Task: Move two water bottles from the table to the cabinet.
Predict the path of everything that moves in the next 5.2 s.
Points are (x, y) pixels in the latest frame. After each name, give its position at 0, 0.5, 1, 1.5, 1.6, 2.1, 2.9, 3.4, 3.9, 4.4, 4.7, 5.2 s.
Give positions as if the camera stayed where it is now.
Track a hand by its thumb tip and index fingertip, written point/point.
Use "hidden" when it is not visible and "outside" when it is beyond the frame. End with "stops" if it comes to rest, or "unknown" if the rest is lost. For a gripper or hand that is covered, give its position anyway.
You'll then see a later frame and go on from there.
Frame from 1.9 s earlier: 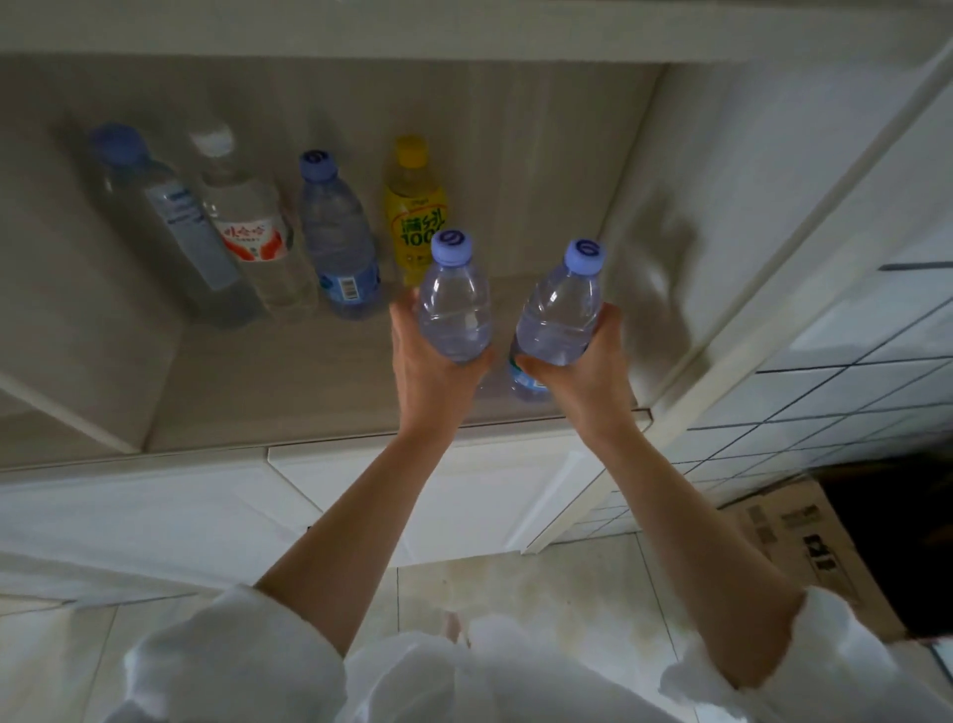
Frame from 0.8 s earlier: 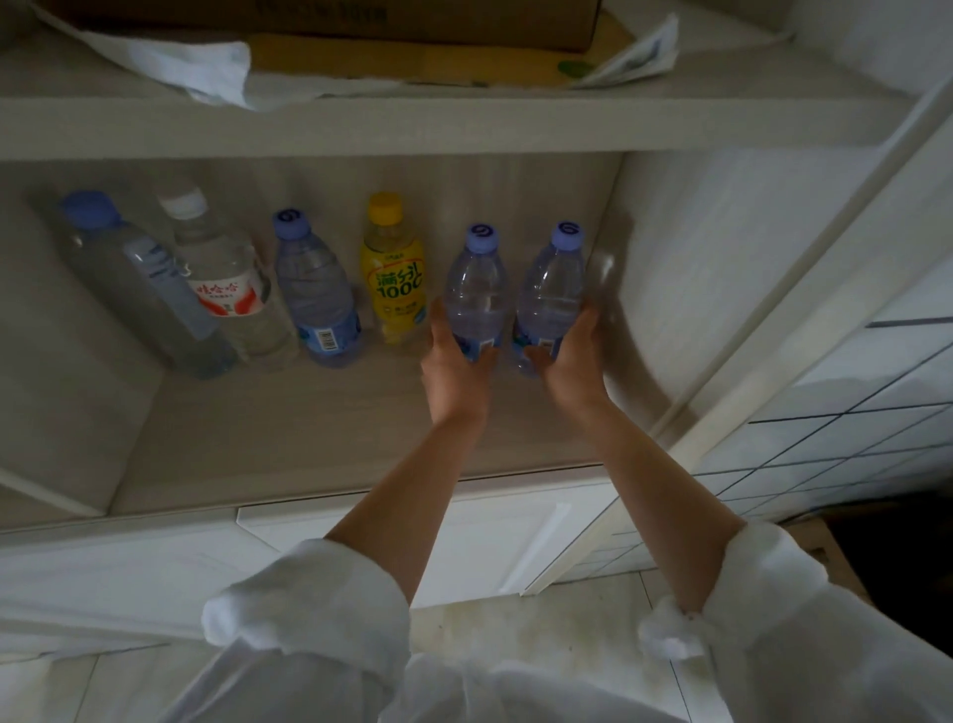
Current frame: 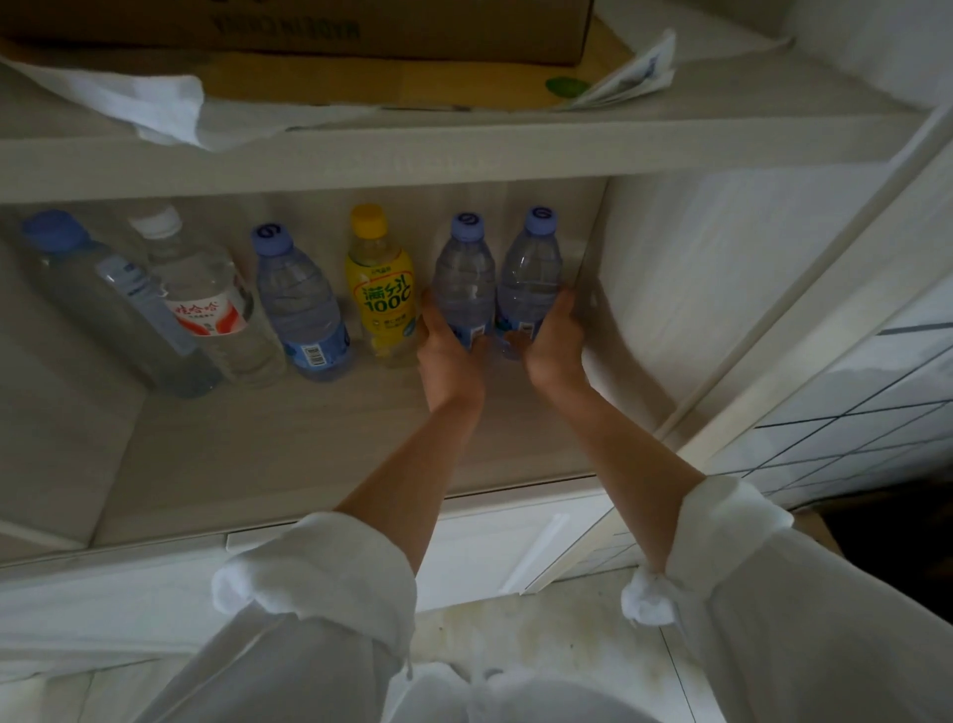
left hand: (490, 331)/(432, 291) (459, 395)/(432, 342) (447, 573)/(428, 538) outside outside unknown
right hand: (516, 328)/(544, 297) (507, 370)/(542, 331) (543, 545)/(531, 504) outside outside unknown

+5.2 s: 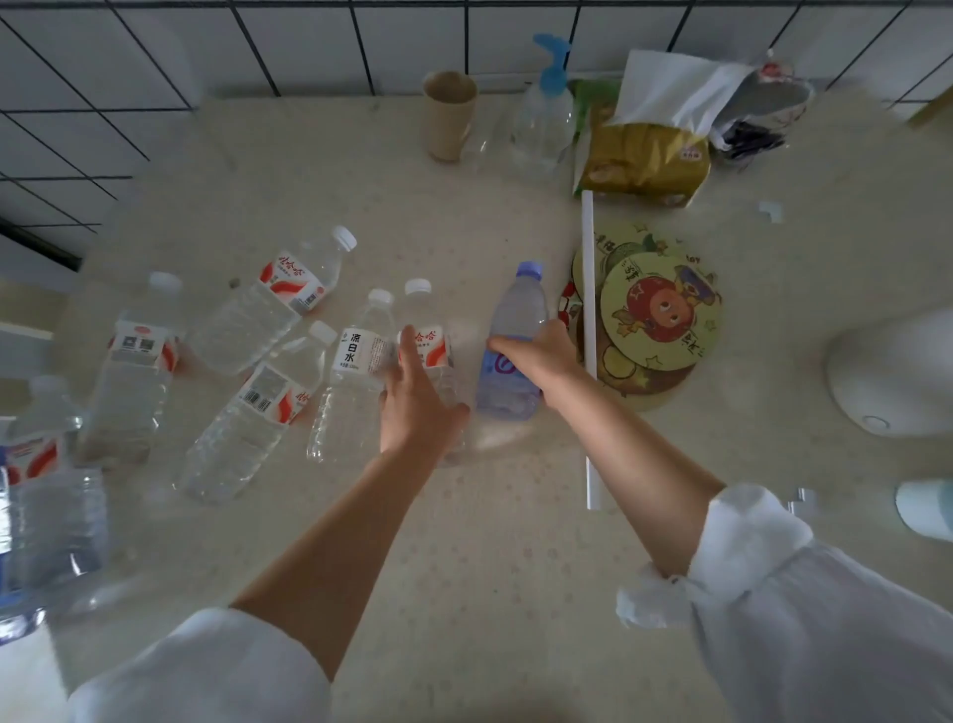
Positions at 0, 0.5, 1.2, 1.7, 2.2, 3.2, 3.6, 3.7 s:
clear bottle with red and white label: (429, 362) (419, 435) (407, 677) outside outside hidden hidden hidden
blue Ganten water bottle: (515, 343) (547, 450) outside outside outside hidden hidden hidden
left hand: (459, 408)/(410, 324) (446, 492)/(422, 417) outside/(411, 659) outside outside unknown
right hand: (489, 342)/(520, 340) (511, 475)/(544, 434) outside outside outside unknown

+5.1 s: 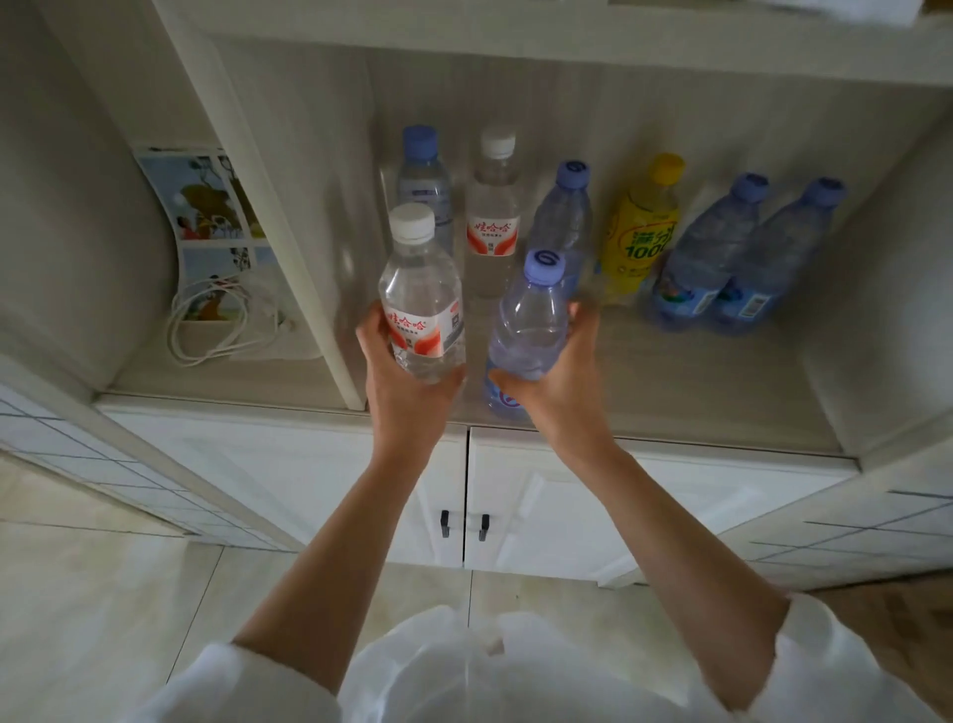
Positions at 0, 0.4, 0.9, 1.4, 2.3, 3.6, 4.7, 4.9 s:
clear bottle with red and white label: (423, 303) (428, 316) (422, 267) (414, 250) (420, 257) hidden hidden hidden
blue Ganten water bottle: (529, 332) (522, 337) (503, 290) (490, 271) (495, 278) hidden hidden hidden
left hand: (469, 367)/(398, 312) (466, 379)/(395, 316) (453, 330)/(389, 293) (455, 319)/(384, 286) (441, 445)/(431, 411) unknown
right hand: (484, 369)/(546, 309) (489, 393)/(553, 318) (477, 344)/(529, 284) (467, 324)/(518, 271) (511, 415)/(517, 372) unknown

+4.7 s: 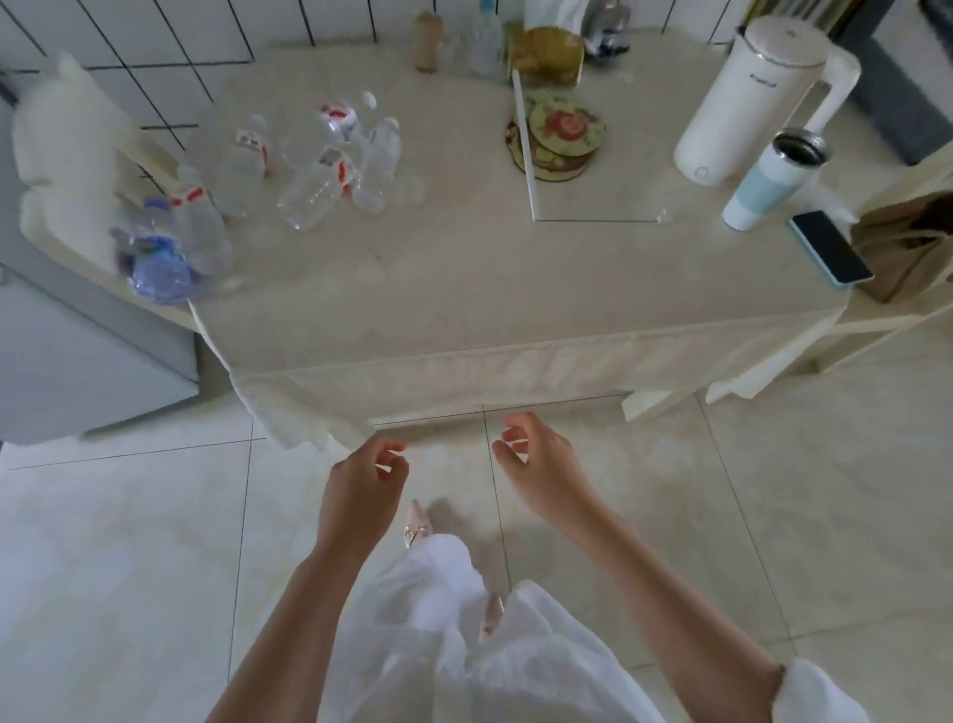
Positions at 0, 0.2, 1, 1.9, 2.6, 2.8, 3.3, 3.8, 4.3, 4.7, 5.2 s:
clear bottle with red and white label: (319, 186) (319, 186) (319, 186) (333, 178) (339, 192) (343, 210) (369, 213) (377, 229) (446, 299) (576, 516) outside
clear bottle with white label: (377, 164) (377, 164) (377, 164) (376, 158) (392, 179) (409, 196) (445, 209) (461, 244) (508, 373) (600, 678) outside
left hand: (394, 460)/(404, 451) (360, 398)/(369, 390) (326, 206)/(333, 203) (338, 187)/(318, 163) (346, 198)/(329, 183) (359, 209)/(335, 200) (391, 211)/(365, 206) (395, 232)/(379, 217) (457, 319)/(454, 291) (574, 567)/(589, 517) outside
right hand: (497, 440)/(504, 422) (454, 373)/(463, 360) (392, 192)/(398, 194) (358, 149)/(393, 162) (367, 165)/(389, 187) (389, 192)/(411, 201) (423, 208)/(449, 209) (433, 239)/(467, 239) (477, 356)/(517, 368) (575, 642)/(621, 684) outside

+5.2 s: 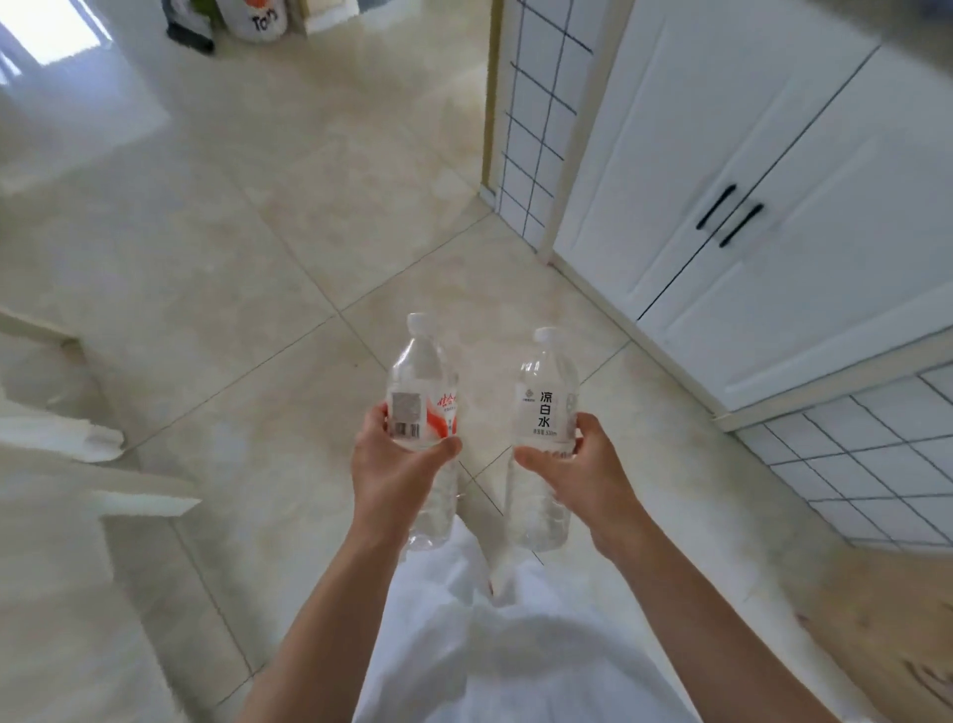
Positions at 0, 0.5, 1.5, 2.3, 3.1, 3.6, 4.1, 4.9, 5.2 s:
clear bottle with red and white label: (423, 428) (553, 242) (916, 71) outside outside outside outside stops
clear bottle with white label: (542, 435) (649, 297) outside outside outside outside outside outside outside
left hand: (460, 446)/(423, 416) (572, 278)/(544, 241) (907, 120)/(883, 92) outside outside outside outside outside outside
right hand: (513, 453)/(547, 424) (621, 294)/(652, 298) outside outside outside outside outside outside outside

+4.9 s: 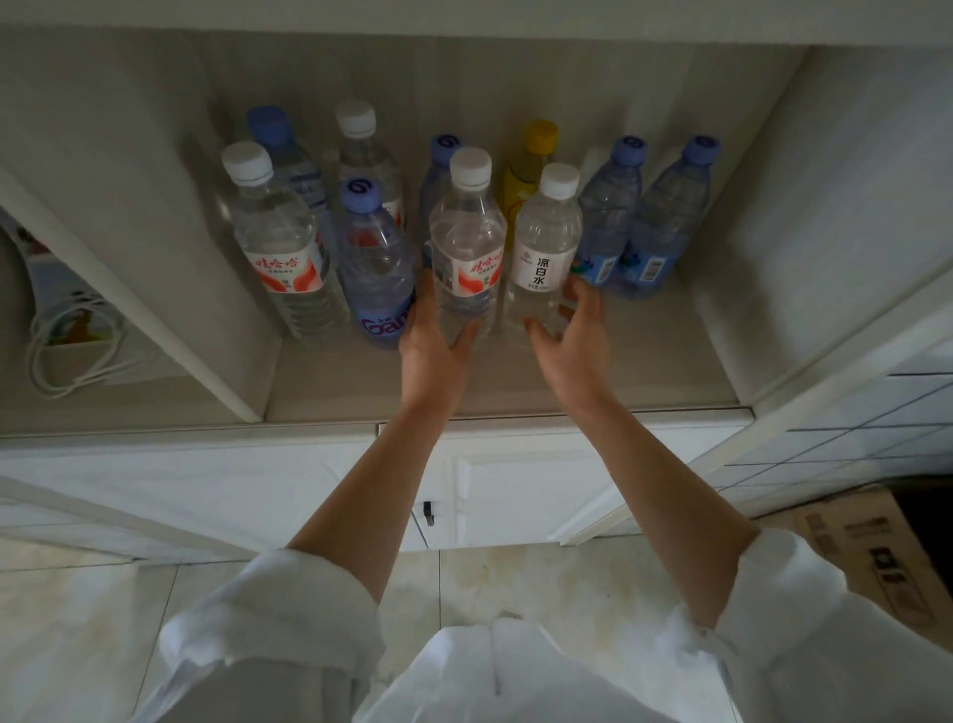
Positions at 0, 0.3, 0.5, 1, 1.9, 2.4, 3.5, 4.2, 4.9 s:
left hand: (475, 317)/(431, 268) (450, 357)/(442, 326) (454, 403)/(449, 380) outside unknown
right hand: (522, 318)/(565, 280) (527, 345)/(556, 305) (539, 385)/(551, 349) (506, 709)/(479, 670) unknown

